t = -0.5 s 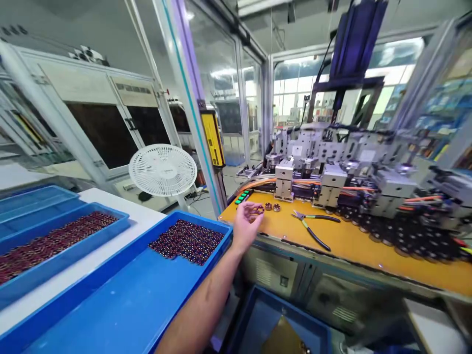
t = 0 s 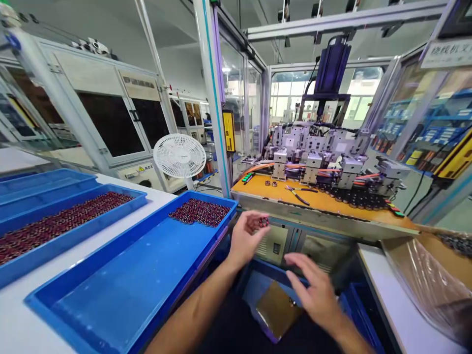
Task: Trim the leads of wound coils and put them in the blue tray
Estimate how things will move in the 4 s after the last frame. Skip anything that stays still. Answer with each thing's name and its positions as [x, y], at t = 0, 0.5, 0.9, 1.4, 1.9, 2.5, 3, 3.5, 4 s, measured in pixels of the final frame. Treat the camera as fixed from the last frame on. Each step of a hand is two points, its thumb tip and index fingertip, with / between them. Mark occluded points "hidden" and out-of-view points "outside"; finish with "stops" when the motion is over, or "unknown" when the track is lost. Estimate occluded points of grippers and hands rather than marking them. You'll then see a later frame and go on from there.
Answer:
red wound coil: [263, 222] [264, 270] [279, 255] [282, 260] [280, 263] [280, 273] [286, 285] [281, 278] [278, 278]
left hand: [269, 225]/[259, 215] [271, 280]/[258, 250] [281, 268]/[273, 239] [285, 271]/[275, 238] [281, 274]/[282, 252] [281, 285]/[281, 267] [286, 299]/[290, 284] [283, 292]/[284, 272] [279, 289]/[281, 271]
right hand: [286, 276]/[281, 265] [283, 303]/[277, 311] [286, 264]/[290, 267] [286, 262]/[288, 267] [285, 261]/[288, 272] [286, 263]/[293, 280] [277, 267]/[284, 278] [285, 273]/[290, 286] [283, 272]/[288, 289]

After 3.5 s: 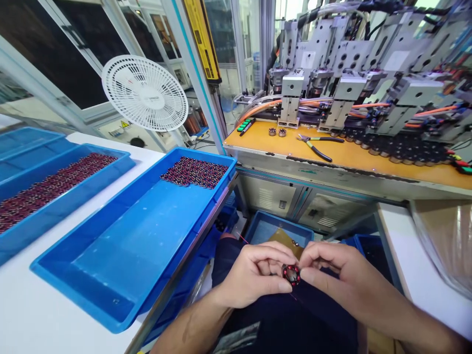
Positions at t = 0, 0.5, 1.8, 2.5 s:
red wound coil: [292, 274] [288, 275] [281, 275] [286, 269]
left hand: [295, 298]/[297, 268] [289, 297]/[292, 265] [277, 297]/[289, 271] [290, 293]/[291, 259]
right hand: [298, 267]/[304, 283] [295, 268]/[301, 288] [297, 282]/[290, 281] [301, 270]/[297, 280]

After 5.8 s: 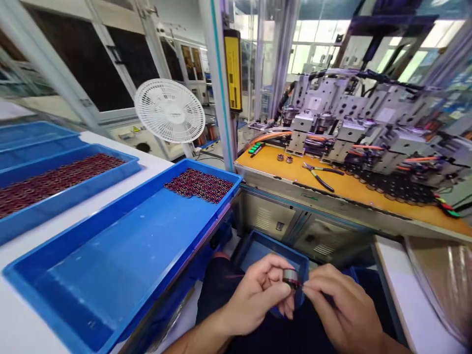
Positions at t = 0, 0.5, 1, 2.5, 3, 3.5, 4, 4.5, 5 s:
red wound coil: [291, 278] [292, 272] [293, 274] [289, 274] [293, 279] [269, 260] [268, 251] [276, 253] [277, 255]
cutting pliers with green and black handles: [319, 174] [319, 174] [319, 174] [319, 174] [319, 174] [317, 172] [322, 240] [299, 292] [299, 291]
left hand: [291, 286]/[292, 276] [295, 290]/[290, 269] [292, 290]/[290, 272] [291, 285]/[300, 275] [289, 295]/[302, 288] [268, 270]/[275, 265] [266, 261]/[273, 255] [273, 266]/[281, 259] [275, 269]/[283, 260]
right hand: [313, 287]/[308, 293] [305, 278]/[305, 291] [294, 287]/[284, 279] [344, 286]/[340, 283] [304, 283]/[308, 305] [311, 178]/[320, 175] [323, 250]/[316, 230] [307, 338]/[296, 283] [307, 331]/[296, 283]

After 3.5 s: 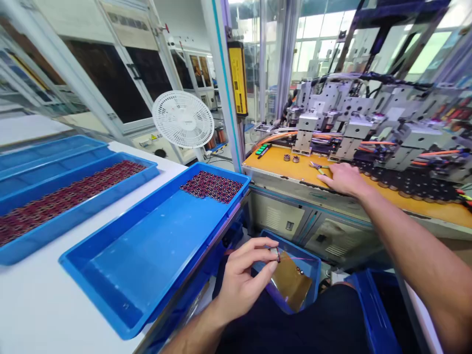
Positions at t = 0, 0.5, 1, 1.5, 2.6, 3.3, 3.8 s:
red wound coil: [275, 255] [275, 247] [283, 249] [283, 251] [283, 260] stops
cutting pliers with green and black handles: [324, 170] [329, 238] [305, 286] [305, 284] [308, 291] stops
right hand: [318, 177]/[328, 174] [330, 248]/[323, 228] [315, 331]/[302, 278] [314, 324]/[302, 278] [322, 336]/[306, 285] [318, 331]/[300, 283] [312, 336]/[296, 285]

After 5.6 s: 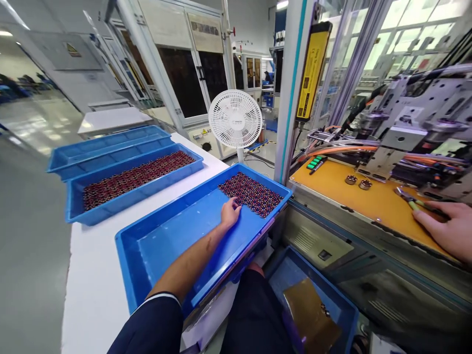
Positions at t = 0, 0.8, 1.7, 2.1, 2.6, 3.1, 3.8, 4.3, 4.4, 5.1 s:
copper wound coil: [351, 180] [350, 179] outside outside outside outside outside outside outside outside
cutting pliers with green and black handles: hidden [418, 208] [470, 239] stops
left hand: [243, 202]/[240, 200] [364, 174]/[354, 166] outside/[395, 352] outside outside outside outside outside outside outside

